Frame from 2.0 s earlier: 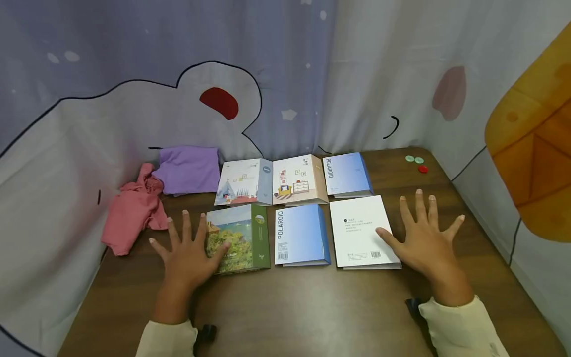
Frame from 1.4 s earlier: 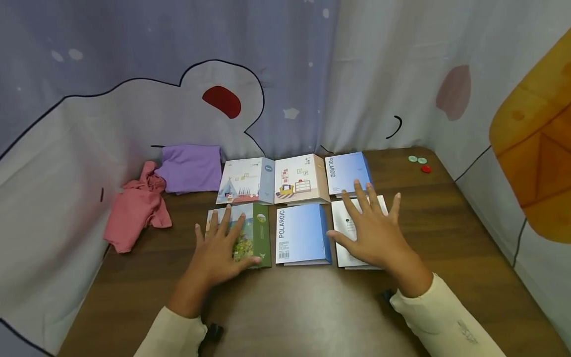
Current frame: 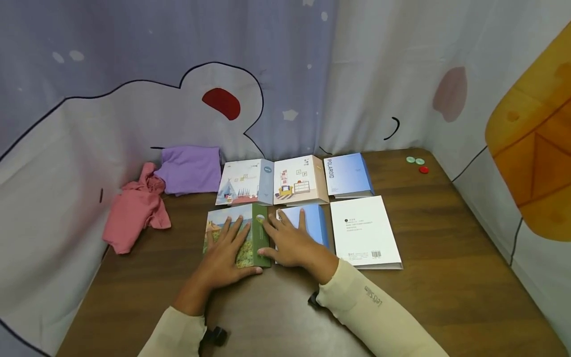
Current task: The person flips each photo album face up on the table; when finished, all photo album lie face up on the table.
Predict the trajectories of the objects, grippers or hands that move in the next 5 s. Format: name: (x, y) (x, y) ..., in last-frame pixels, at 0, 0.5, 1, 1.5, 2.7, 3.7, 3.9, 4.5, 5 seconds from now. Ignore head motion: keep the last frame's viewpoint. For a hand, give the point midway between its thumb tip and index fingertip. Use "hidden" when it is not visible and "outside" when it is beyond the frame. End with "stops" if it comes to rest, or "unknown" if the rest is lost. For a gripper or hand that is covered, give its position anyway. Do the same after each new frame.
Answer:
green landscape painting photo album: (237, 237) (237, 236) (241, 232) (247, 228) (249, 226) (238, 238) stops
left hand: (255, 244) (252, 242) (250, 237) (249, 230) (241, 225) (226, 230) (226, 234) (224, 240) (241, 234)
right hand: (257, 233) (255, 234) (254, 230) (254, 222) (245, 220) (240, 250) (240, 252) (243, 253) (259, 240)

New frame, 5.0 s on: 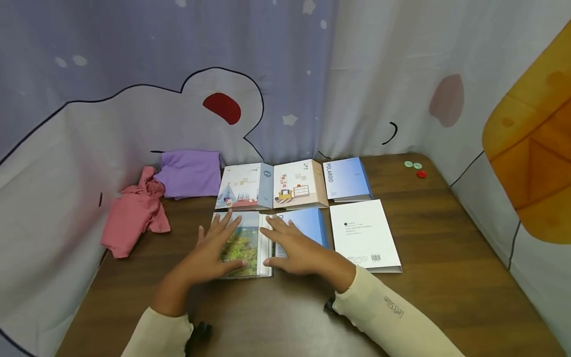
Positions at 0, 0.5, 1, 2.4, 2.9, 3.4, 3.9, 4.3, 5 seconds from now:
blue Polaroid photo album: (302, 238) (302, 238) (301, 238) (308, 228) (294, 230) (293, 235) (298, 241) stops
left hand: (241, 238) (277, 235) (298, 239) (302, 230) (293, 220) (282, 227) (287, 236) (287, 242) (288, 243)
right hand: (260, 243) (294, 228) (304, 231) (306, 219) (301, 221) (295, 239) (299, 244) stops

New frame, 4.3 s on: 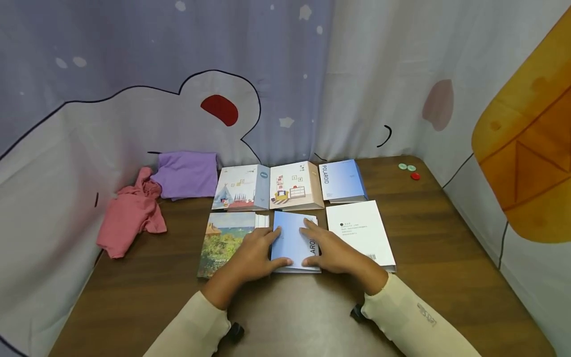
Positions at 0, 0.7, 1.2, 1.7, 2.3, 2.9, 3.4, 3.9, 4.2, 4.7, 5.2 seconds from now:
white photo album with black text: (360, 236) (360, 236) (360, 236) (360, 236) (360, 236) (361, 235) (368, 231) (364, 228) (361, 228) (351, 227) (349, 232)
left hand: (283, 242) (285, 243) (300, 236) (324, 236) (353, 244) (353, 243) (357, 239) (357, 219) (351, 216) (340, 220) (335, 225)
right hand: (298, 244) (298, 241) (313, 231) (349, 223) (368, 222) (370, 222) (381, 214) (375, 218) (370, 220) (355, 225) (349, 237)

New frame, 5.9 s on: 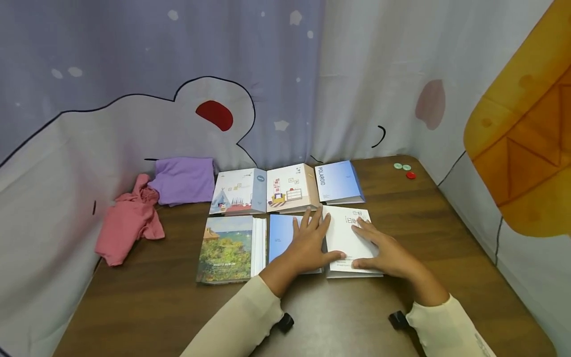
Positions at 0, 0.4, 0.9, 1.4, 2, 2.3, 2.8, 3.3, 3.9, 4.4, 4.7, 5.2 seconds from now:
illustrated photo album with pale blue spine: (239, 191) (239, 191) (239, 191) (239, 191) (239, 191) (239, 191) (239, 191) (241, 190) (242, 188) (246, 183) (245, 179) (242, 176)
left hand: (333, 233) (334, 234) (337, 231) (307, 211) (262, 194) (250, 194) (247, 196) (249, 199) (245, 193) (245, 189) (245, 184) (242, 181)
right hand: (347, 243) (349, 241) (352, 239) (338, 226) (277, 208) (265, 206) (258, 181) (251, 185) (256, 192) (261, 187) (258, 180) (251, 178)

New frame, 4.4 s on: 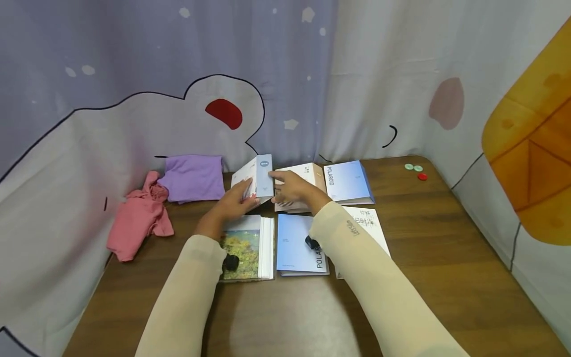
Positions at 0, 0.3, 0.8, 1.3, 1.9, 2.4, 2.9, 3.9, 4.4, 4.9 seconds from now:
illustrated photo album with pale blue spine: (254, 182) (253, 178) (250, 175) (249, 177) (247, 179) (250, 182) (248, 185) (249, 192) stops
left hand: (252, 188) (253, 183) (250, 180) (246, 182) (242, 176) (235, 179) (233, 184) (248, 187) (267, 188) (282, 190)
right hand: (268, 186) (266, 180) (259, 178) (253, 185) (248, 190) (250, 194) (249, 200) (264, 195) (286, 186) (303, 181)

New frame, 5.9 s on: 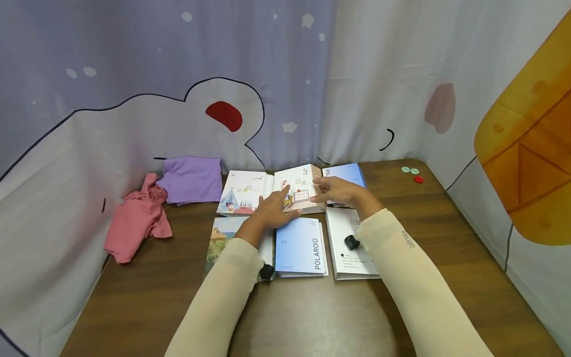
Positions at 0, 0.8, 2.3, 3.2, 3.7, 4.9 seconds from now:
illustrated photo album with peach spine: (299, 189) (300, 187) (310, 175) (296, 177) (298, 182) (300, 189)
left hand: (292, 196) (296, 197) (310, 183) (294, 183) (289, 178) (284, 192)
right hand: (308, 189) (311, 186) (316, 169) (299, 174) (296, 185) (305, 188)

